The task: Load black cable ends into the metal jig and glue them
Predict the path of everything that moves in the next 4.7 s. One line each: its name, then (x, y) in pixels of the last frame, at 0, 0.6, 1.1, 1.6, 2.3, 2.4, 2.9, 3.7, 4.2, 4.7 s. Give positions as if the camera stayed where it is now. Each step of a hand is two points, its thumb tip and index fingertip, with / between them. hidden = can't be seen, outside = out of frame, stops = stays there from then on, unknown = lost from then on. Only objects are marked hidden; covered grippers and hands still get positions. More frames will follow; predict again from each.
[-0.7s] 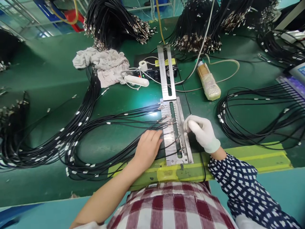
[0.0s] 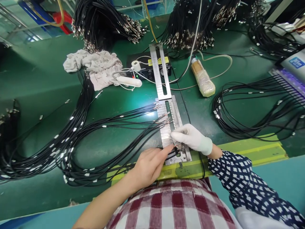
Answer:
left hand: (164, 158)/(172, 147) (165, 150)/(169, 141) (157, 144)/(159, 143) (166, 156)/(174, 145) (162, 148)/(165, 146) (162, 147)/(165, 146) (164, 152)/(167, 146) (154, 130)/(155, 128) (159, 144)/(160, 143) (162, 148)/(164, 148)
right hand: (170, 134)/(179, 144) (172, 130)/(183, 137) (174, 126)/(181, 132) (170, 133)/(180, 142) (175, 131)/(179, 142) (173, 134)/(178, 142) (167, 135)/(174, 145) (175, 119)/(187, 128) (171, 126)/(178, 133) (173, 131)/(175, 137)

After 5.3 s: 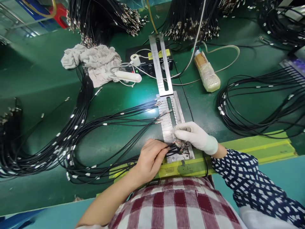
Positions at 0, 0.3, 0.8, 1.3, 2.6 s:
bundle of black cables with white labels: (78, 137) (75, 137) (77, 137) (75, 137) (61, 140)
left hand: (165, 150)/(169, 152) (174, 157)/(171, 151) (169, 156)/(170, 153) (160, 146)/(162, 140) (158, 147)/(164, 134)
right hand: (172, 134)/(179, 141) (172, 134)/(179, 142) (172, 132)/(178, 140) (175, 129)/(181, 138) (179, 124)/(180, 137)

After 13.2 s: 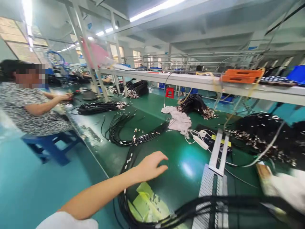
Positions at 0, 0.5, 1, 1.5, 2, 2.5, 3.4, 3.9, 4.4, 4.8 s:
bundle of black cables with white labels: hidden (131, 212) (133, 148) (150, 161) (148, 156) (154, 152) (156, 152) (154, 152) (154, 152) (150, 157)
left hand: (163, 165)/(165, 158) (149, 151)/(146, 152) (181, 138)/(176, 137) (194, 171)/(194, 172) (189, 182)/(189, 180) (201, 174)/(204, 178) (197, 175)/(203, 179) (200, 175)/(198, 178) (200, 176)/(202, 180) (194, 184)/(196, 183)

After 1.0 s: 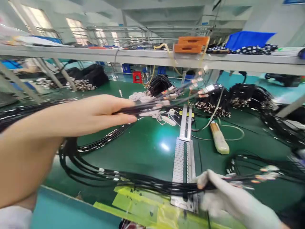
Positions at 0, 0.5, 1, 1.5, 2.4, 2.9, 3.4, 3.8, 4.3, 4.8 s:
bundle of black cables with white labels: (71, 159) (121, 157) (119, 152) (125, 146) (127, 145) (125, 146) (125, 146) (121, 152) (108, 157) (112, 154)
left hand: (137, 125)/(134, 125) (169, 147)/(169, 148) (166, 157)/(166, 156) (175, 147)/(178, 149) (172, 149)/(177, 150) (174, 148)/(173, 151) (174, 149)/(176, 152) (170, 157)/(172, 156) (151, 155)/(153, 155) (167, 154)/(167, 155)
right hand: (199, 170)/(190, 184) (206, 159)/(197, 163) (192, 148)/(190, 143) (198, 148)/(197, 144) (196, 149)/(195, 146) (196, 150)/(194, 146) (196, 150)/(194, 147) stops

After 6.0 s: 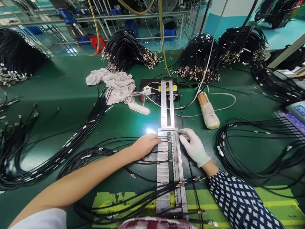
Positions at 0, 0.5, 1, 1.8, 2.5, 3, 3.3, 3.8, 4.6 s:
bundle of black cables with white labels: (71, 169) (64, 178) (68, 174) (61, 184) (71, 172) (73, 172) (72, 171) (62, 183) (71, 174)
left hand: (157, 142)/(161, 142) (153, 152)/(156, 150) (157, 144)/(162, 145) (137, 154)/(137, 156) (161, 147)/(166, 148) (162, 147)/(167, 147) (157, 150)/(164, 148) (163, 159)/(164, 161) (155, 150)/(163, 150)
right hand: (181, 135)/(178, 132) (181, 144)/(178, 140) (181, 143)/(178, 140) (182, 147)/(178, 145) stops

